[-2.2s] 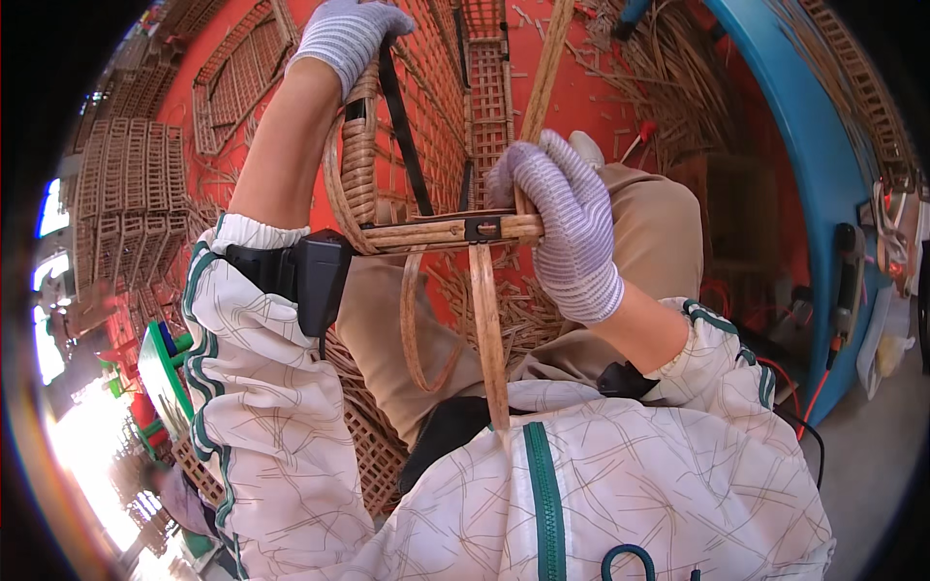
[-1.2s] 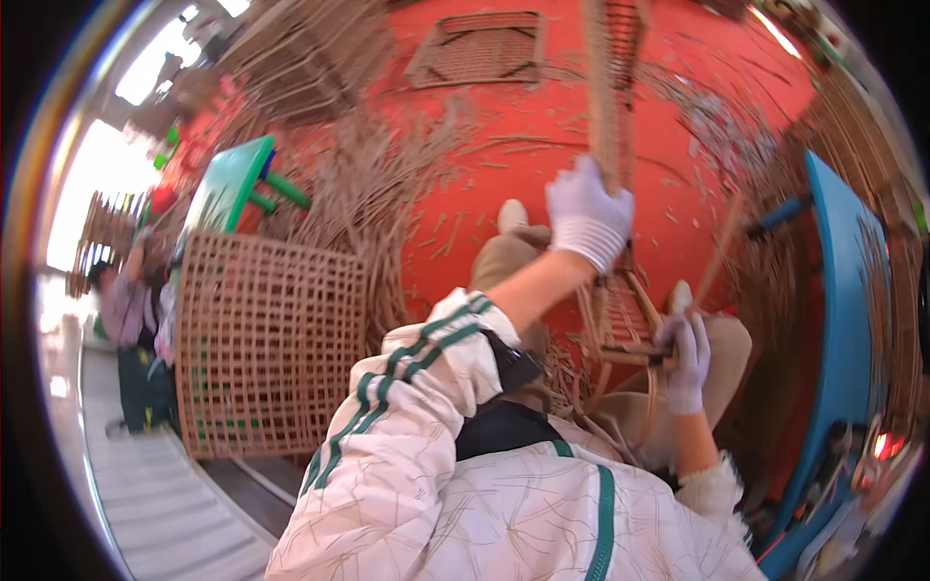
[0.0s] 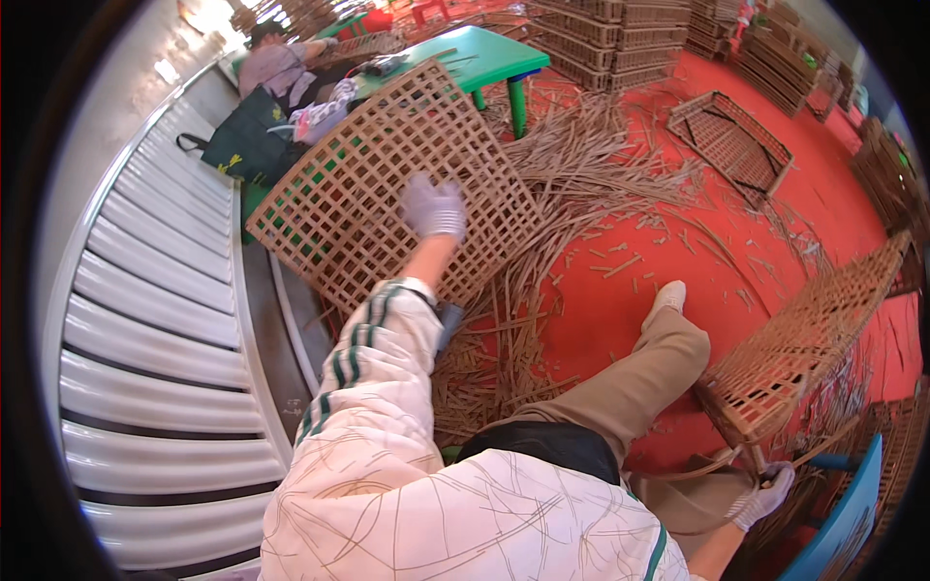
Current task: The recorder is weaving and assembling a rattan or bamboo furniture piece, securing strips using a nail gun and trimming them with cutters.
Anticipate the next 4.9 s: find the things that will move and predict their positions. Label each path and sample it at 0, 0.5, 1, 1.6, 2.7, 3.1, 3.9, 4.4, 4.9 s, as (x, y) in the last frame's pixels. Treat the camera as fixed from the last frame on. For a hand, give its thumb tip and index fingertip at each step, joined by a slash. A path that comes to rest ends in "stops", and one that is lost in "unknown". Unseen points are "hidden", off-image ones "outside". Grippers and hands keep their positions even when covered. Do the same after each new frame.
unfinished woven rattan basket with loose ends: (799, 349) (804, 380) (795, 405) (793, 399) (787, 396) (793, 396) (794, 386) (793, 391) (787, 381)
woven rattan lattice basket: (395, 196) (395, 196) (399, 213) (487, 201) (506, 197) (501, 182) (470, 207) (502, 181) (490, 186)
long rattan binding strip: (825, 440) hidden hidden hidden (848, 422) hidden hidden hidden (839, 401)
left hand: (447, 187)/(428, 182) (277, 257)/(287, 247) (305, 240)/(298, 244) (470, 162)/(447, 157) (505, 146)/(478, 119) (498, 135)/(473, 107) (435, 88)/(415, 85) (486, 88)/(453, 72) (491, 111)/(457, 85)
right hand: (788, 468)/(778, 470) (843, 437)/(839, 429) (851, 437)/(845, 431) (846, 430)/(841, 424) (843, 423)/(839, 420) (846, 421)/(842, 414) (848, 404)/(849, 397) (846, 411)/(845, 402) (834, 399)/(832, 395)

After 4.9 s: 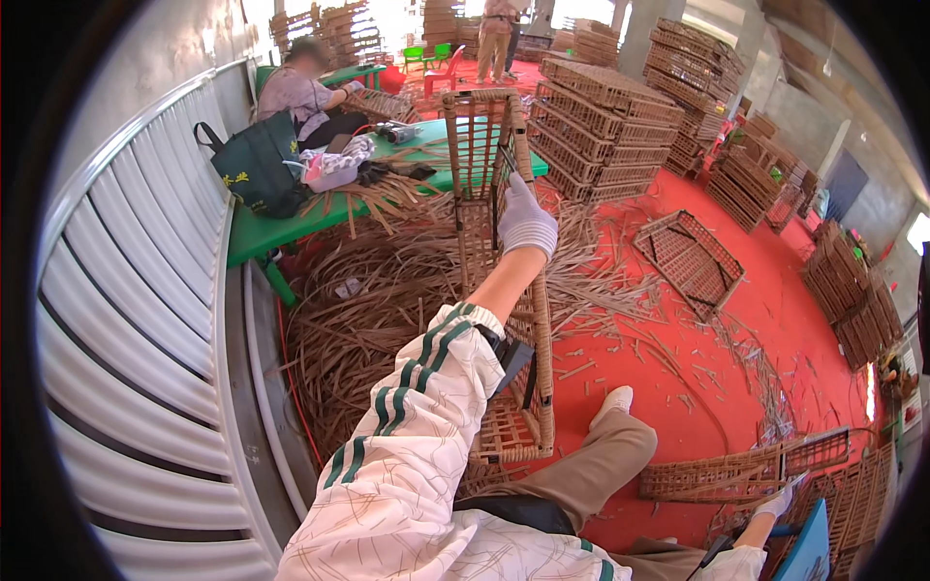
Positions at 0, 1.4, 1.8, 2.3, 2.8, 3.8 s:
woven rattan lattice basket: (501, 276) (491, 320) (419, 325) (444, 275) (467, 276) (489, 259)
long rattan binding strip: (792, 484) (801, 487) (801, 492) (801, 498) (800, 504) hidden
left hand: (538, 214)/(515, 181) (537, 266)/(521, 267) (431, 257)/(414, 258) (460, 207)/(441, 212) (465, 190)/(462, 202) (497, 181)/(485, 195)
right hand: (787, 482)/(784, 480) (803, 485)/(798, 484) (790, 484)/(783, 480) (794, 490)/(788, 489) (794, 506)/(790, 507) (800, 512)/(795, 515)

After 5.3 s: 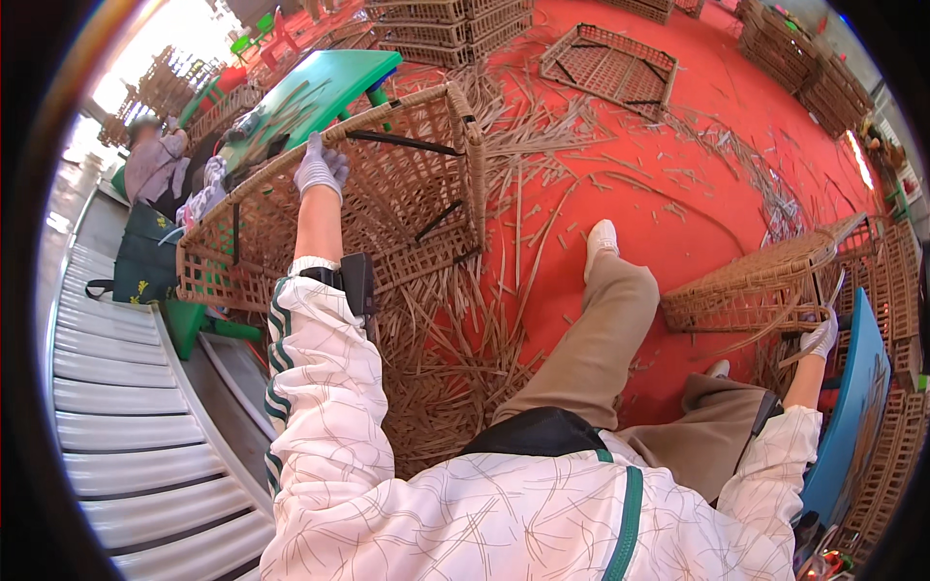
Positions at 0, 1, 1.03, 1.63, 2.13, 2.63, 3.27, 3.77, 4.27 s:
unfinished woven rattan basket with loose ends: (763, 286) (766, 282) (770, 284) (810, 274) (809, 294) (789, 329) (793, 330) (787, 326) (801, 348)
woven rattan lattice basket: (349, 203) (363, 216) (384, 195) (384, 195) (384, 195) (384, 195) (384, 195) (384, 195) (481, 266)
long rattan binding strip: (836, 290) (833, 279) (835, 283) (832, 277) (838, 307) (818, 337) (818, 348) (816, 348) (826, 378)
left hand: (315, 131)/(326, 147) (323, 107)/(330, 115) (357, 87)/(362, 96) (803, 232)/(789, 224) (802, 262)/(794, 258) (781, 271)/(779, 249) (722, 273)/(730, 261) (565, 285)/(564, 264) (579, 266)/(572, 269)
right hand: (829, 302)/(822, 303) (823, 295)/(817, 296) (826, 302)/(820, 300) (810, 293)/(804, 292) (817, 314)/(809, 313) (800, 343)/(790, 342) (805, 353)/(798, 350) (803, 355)/(797, 350) (811, 385)/(805, 378)

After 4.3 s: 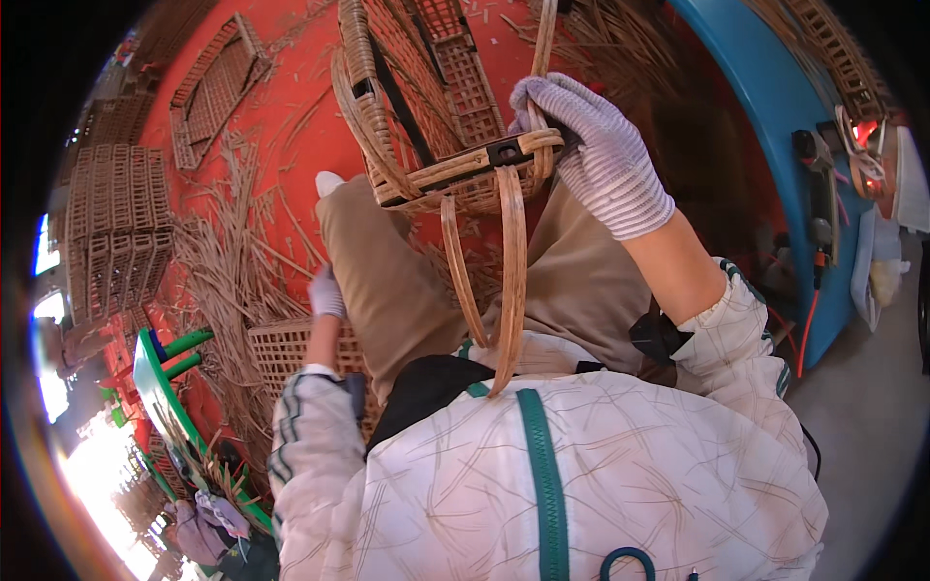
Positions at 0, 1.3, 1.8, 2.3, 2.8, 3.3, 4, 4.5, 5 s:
unfinished woven rattan basket with loose ends: (433, 94) (361, 66) (337, 171) (298, 320) (262, 322) (258, 328) (273, 312) (257, 315) (248, 318)
woven rattan lattice basket: (298, 363) (311, 389) stops
long rattan binding strip: (543, 44) outside (422, 68) (344, 227) (288, 268) (277, 295) (290, 292) (279, 292) (282, 294)
left hand: (317, 273)/(322, 275) (309, 6)/(293, 9) (240, 105)/(225, 120) (201, 270)/(181, 266) (314, 332)/(332, 328) (305, 335)/(326, 316) (307, 306)/(326, 296) (290, 298)/(299, 288) (272, 290)/(282, 277)
right hand: (534, 86)/(509, 96) (423, 46)/(418, 34) (420, 133)/(405, 116) (370, 277)/(362, 264) (300, 297)/(309, 295) (270, 301)/(272, 290) (341, 285)/(347, 277) (332, 288)/(339, 282) (304, 315)/(312, 304)

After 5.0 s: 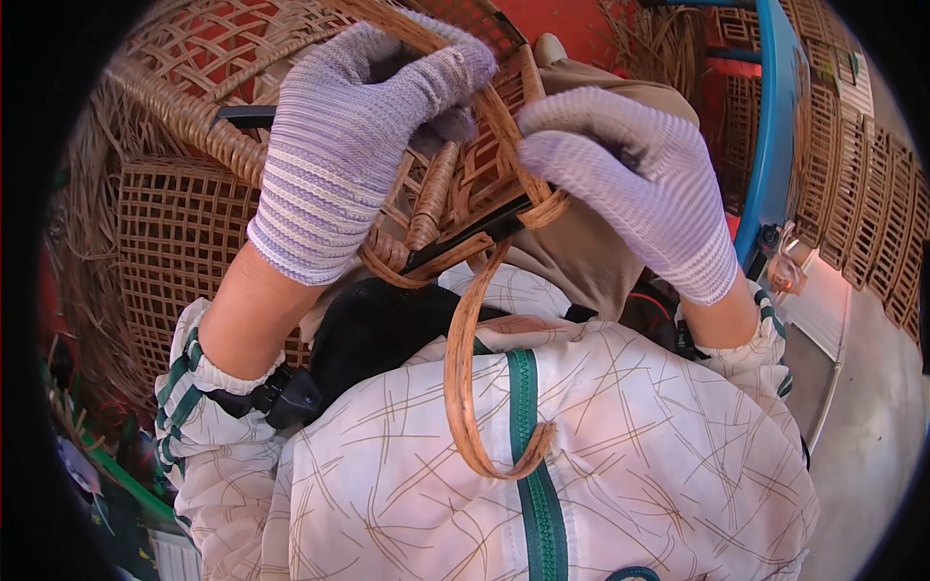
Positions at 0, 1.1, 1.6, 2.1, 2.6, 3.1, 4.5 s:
unfinished woven rattan basket with loose ends: (312, 73) (311, 89) (324, 82) (329, 90) (327, 104) (342, 113) (337, 109)
long rattan binding strip: (472, 80) (479, 69) (410, 80) (389, 96) (542, 97) (672, 94) (750, 279)
left hand: (473, 62)/(473, 55) (537, 182)/(523, 153) (527, 181)/(522, 156) (537, 192)/(535, 162) (526, 226)/(518, 185) (532, 248)/(532, 214) (537, 222)/(548, 183)
right hand: (540, 151)/(522, 136) (486, 65)/(479, 60) (601, 95)/(589, 83) (596, 102)/(567, 83) (504, 5)/(499, 23) (692, 131)/(628, 40) (723, 224)/(673, 164)

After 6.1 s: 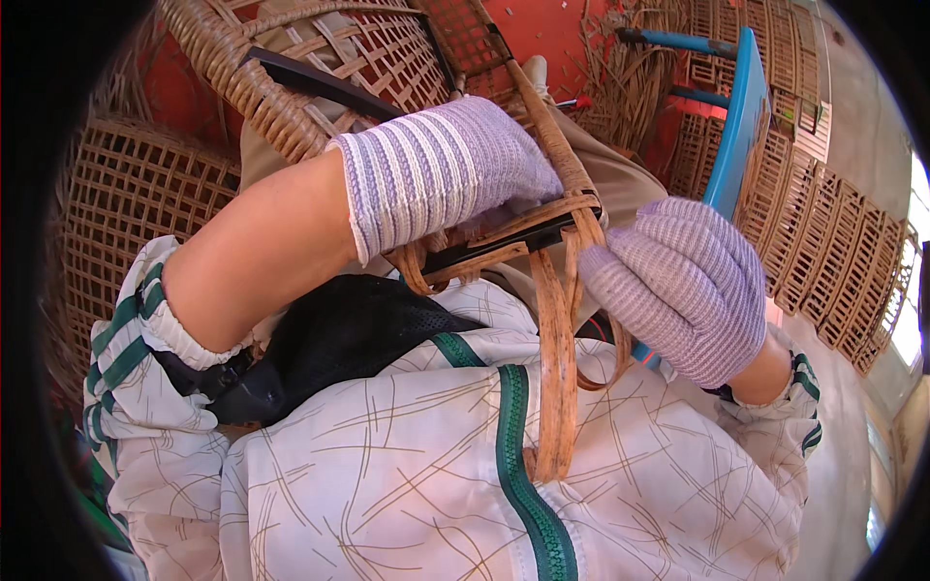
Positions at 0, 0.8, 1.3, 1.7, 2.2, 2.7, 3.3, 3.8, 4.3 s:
unfinished woven rattan basket with loose ends: (378, 73) (319, 101) (417, 50) (386, 10) outside outside outside outside outside
long rattan binding strip: (618, 327) (522, 227) (487, 40) (523, 146) (513, 153) (471, 41) (444, 11) (448, 23) outside
left hand: (557, 188)/(549, 200) (491, 114)/(479, 141) outside (528, 102)/(514, 123) (510, 109)/(474, 137) (482, 55)/(485, 74) outside outside/(478, 11) outside
right hand: (631, 312)/(595, 261) (598, 244)/(587, 190) (564, 217)/(602, 148) (532, 201)/(567, 142) (528, 200)/(571, 143) (531, 187)/(589, 127) (480, 165)/(518, 106) (501, 166)/(538, 121) (504, 159)/(529, 119)

